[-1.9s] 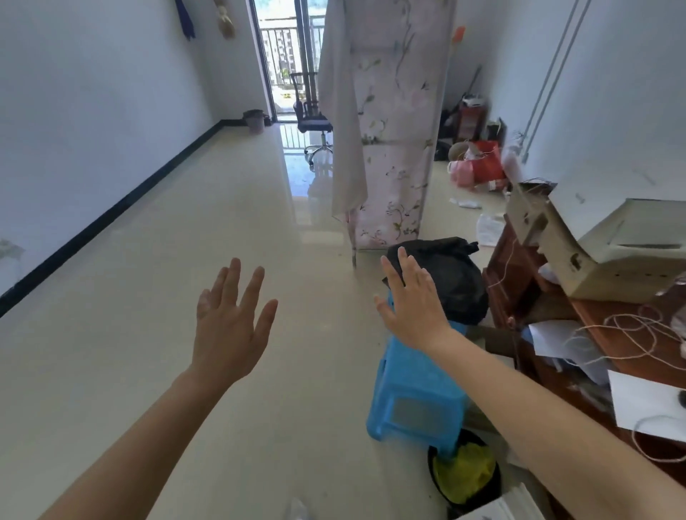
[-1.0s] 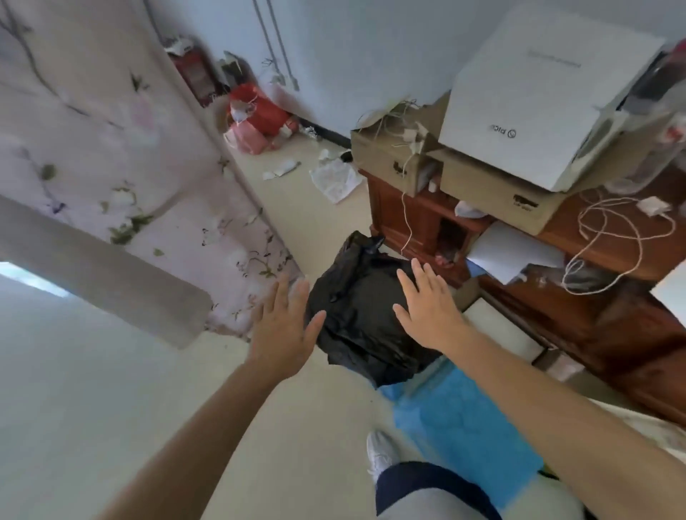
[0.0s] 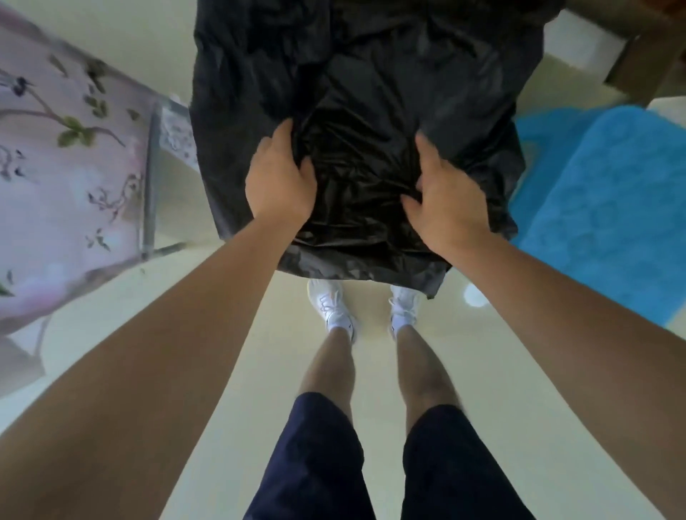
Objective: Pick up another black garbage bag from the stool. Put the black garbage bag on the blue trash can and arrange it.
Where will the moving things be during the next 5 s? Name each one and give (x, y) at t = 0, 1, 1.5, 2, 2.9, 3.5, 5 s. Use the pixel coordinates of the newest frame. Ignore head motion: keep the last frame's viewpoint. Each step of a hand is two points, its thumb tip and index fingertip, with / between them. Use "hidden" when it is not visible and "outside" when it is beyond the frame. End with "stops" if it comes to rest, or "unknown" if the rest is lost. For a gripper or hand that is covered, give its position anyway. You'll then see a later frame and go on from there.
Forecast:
empty black garbage bag: (359, 139) hidden hidden hidden outside outside outside

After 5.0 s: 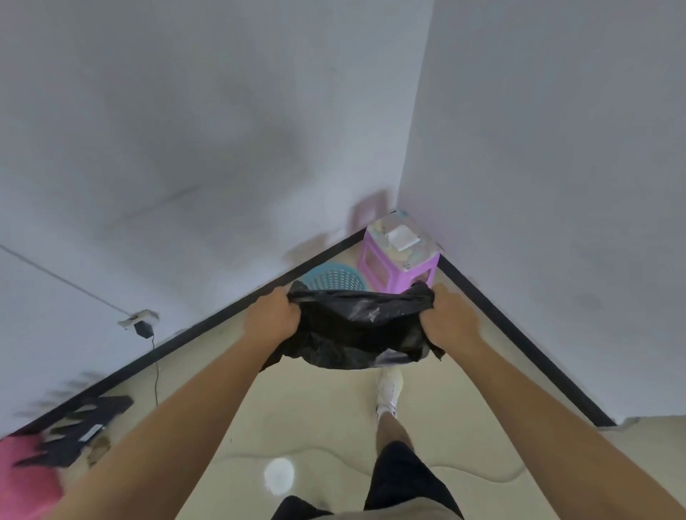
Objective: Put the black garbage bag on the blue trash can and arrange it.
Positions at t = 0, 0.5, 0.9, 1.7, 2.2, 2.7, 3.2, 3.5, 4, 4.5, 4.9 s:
empty black garbage bag: (359, 327) (367, 213) (337, 258) (322, 272) (321, 271) (324, 276) (323, 274) (324, 276) (325, 279) (322, 272) (325, 284)
blue trash can: (333, 280) (333, 280) (333, 280) (333, 280) (333, 280) (333, 280) (333, 280) (333, 280) (333, 280) (326, 296) (330, 309)
left hand: (291, 296)/(287, 301) (343, 255)/(342, 248) (323, 287)/(321, 282) (307, 290)/(304, 291) (295, 268)/(292, 271) (293, 283)/(295, 288) (304, 299)/(296, 299) (310, 318)/(314, 328) (312, 330)/(315, 323) (304, 302)/(288, 303) (306, 325)/(302, 319)
right hand: (428, 302)/(434, 290) (378, 256)/(373, 241) (348, 288)/(335, 274) (350, 279)/(343, 273) (346, 254)/(352, 257) (345, 264)/(347, 267) (343, 277)/(358, 278) (356, 285)/(374, 290) (359, 308)/(356, 310) (352, 289)/(363, 286) (355, 304)/(365, 292)

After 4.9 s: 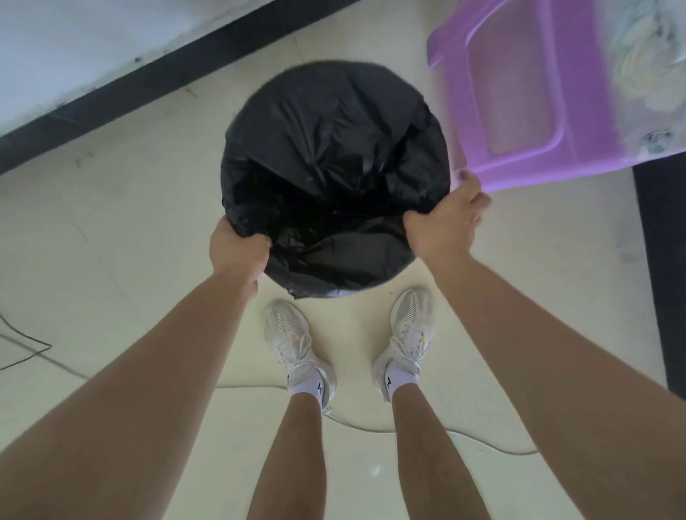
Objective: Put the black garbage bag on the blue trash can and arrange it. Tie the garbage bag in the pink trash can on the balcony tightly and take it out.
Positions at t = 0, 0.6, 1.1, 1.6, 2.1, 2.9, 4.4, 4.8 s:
empty black garbage bag: (336, 179) (326, 202) (342, 173) (351, 168) (374, 176) (374, 176) hidden hidden
blue trash can: (336, 182) (333, 202) (342, 176) (349, 172) (364, 179) (364, 179) hidden hidden
left hand: (265, 243)/(256, 218) (271, 262)/(263, 233) (286, 251)/(277, 222) (281, 239)/(248, 227) (267, 206)/(200, 183) unknown
right hand: (413, 215)/(451, 178) (338, 162)/(335, 144) (424, 184)/(464, 137) (427, 209)/(482, 157) (428, 195)/(499, 164) unknown

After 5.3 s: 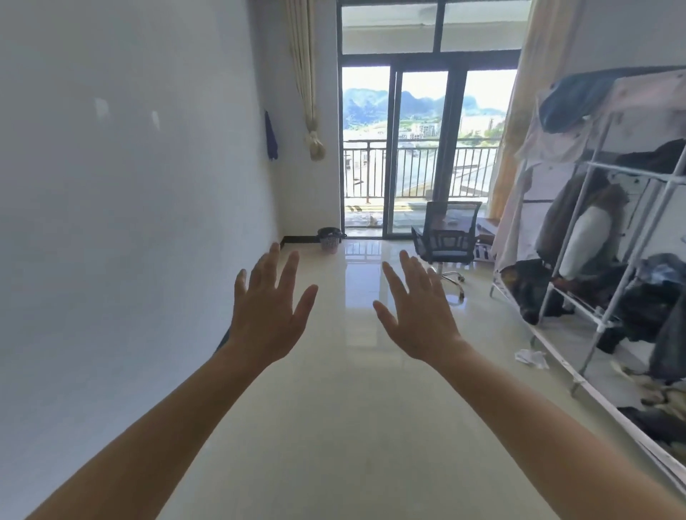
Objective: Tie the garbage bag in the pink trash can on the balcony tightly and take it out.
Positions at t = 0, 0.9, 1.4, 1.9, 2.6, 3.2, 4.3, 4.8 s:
left hand: (311, 288)/(293, 256) (339, 178)/(332, 171) (318, 168)/(312, 165) (331, 166)/(327, 164) (322, 162)/(318, 160) (329, 172)/(326, 172) (318, 229)/(321, 231) (320, 227)/(319, 227)
right hand: (379, 303)/(390, 266) (371, 184)/(377, 176) (342, 176)/(344, 169) (351, 175)/(354, 170) (337, 167)/(339, 165) (342, 179)/(343, 177) (335, 230)/(336, 234) (338, 229)/(338, 225)

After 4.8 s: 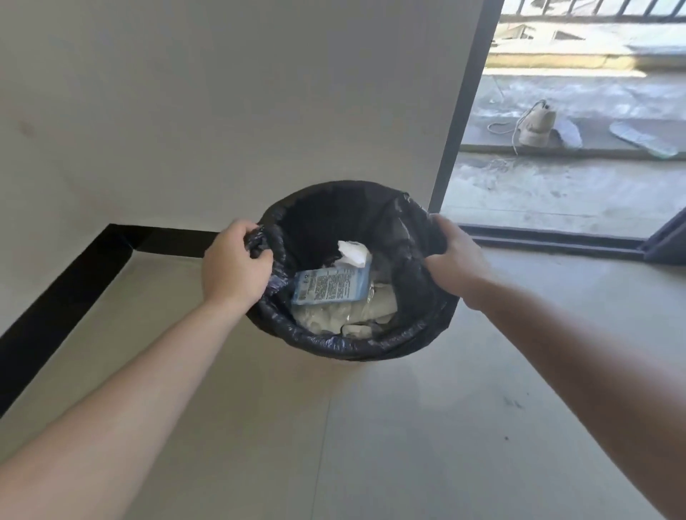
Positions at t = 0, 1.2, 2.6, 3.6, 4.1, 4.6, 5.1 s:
black garbage bag with trash: (348, 271) (334, 311) (315, 317) (309, 331) (311, 328) (318, 333) (310, 318)
left hand: (268, 247)/(260, 237) (225, 132)/(210, 157) (318, 195)/(298, 206) (284, 273)/(255, 269) (292, 217)/(316, 250) (329, 246)/(340, 275) (278, 237)/(283, 224)
right hand: (432, 260)/(425, 213) (415, 177)/(510, 147) (320, 272)/(329, 252) (317, 254)/(339, 275) (314, 283)/(334, 267) (334, 182)/(332, 205) (325, 311)/(325, 315)

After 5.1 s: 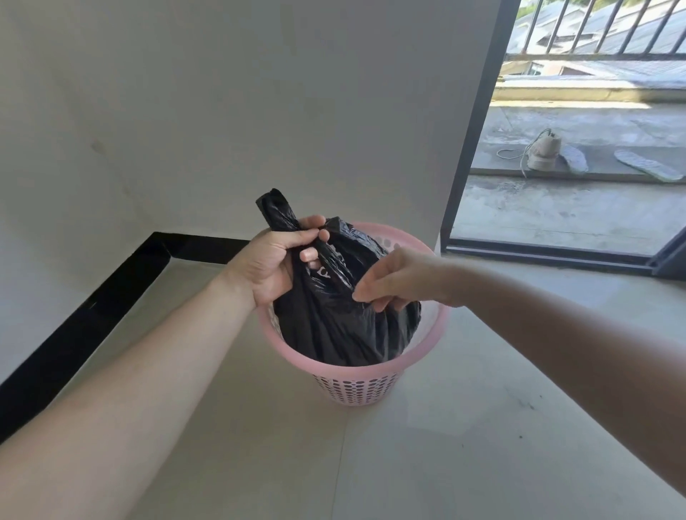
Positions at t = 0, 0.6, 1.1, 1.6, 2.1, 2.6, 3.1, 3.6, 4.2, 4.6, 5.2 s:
black garbage bag with trash: (343, 302) (346, 300) (340, 308) (351, 300) (360, 301) (354, 313) (352, 310) (348, 323) (358, 301) (353, 300) (352, 291)
left hand: (319, 233)/(324, 222) (320, 232)/(326, 226) (298, 241)/(295, 229) (284, 222)/(298, 226) (263, 231)/(278, 236) (272, 185)/(302, 226) (305, 199)/(305, 229) (287, 245)/(289, 242) (323, 248)/(319, 254) (322, 207)/(329, 223) (311, 220)/(324, 224)
right hand: (356, 296)/(356, 300) (359, 240)/(359, 251) (347, 212)/(338, 242) (382, 209)/(370, 210) (482, 220)/(471, 230) (411, 185)/(416, 176) (395, 273)/(399, 283) (357, 302)/(369, 290) (385, 225)/(380, 231) (368, 243)/(362, 259) (359, 214)/(352, 226)

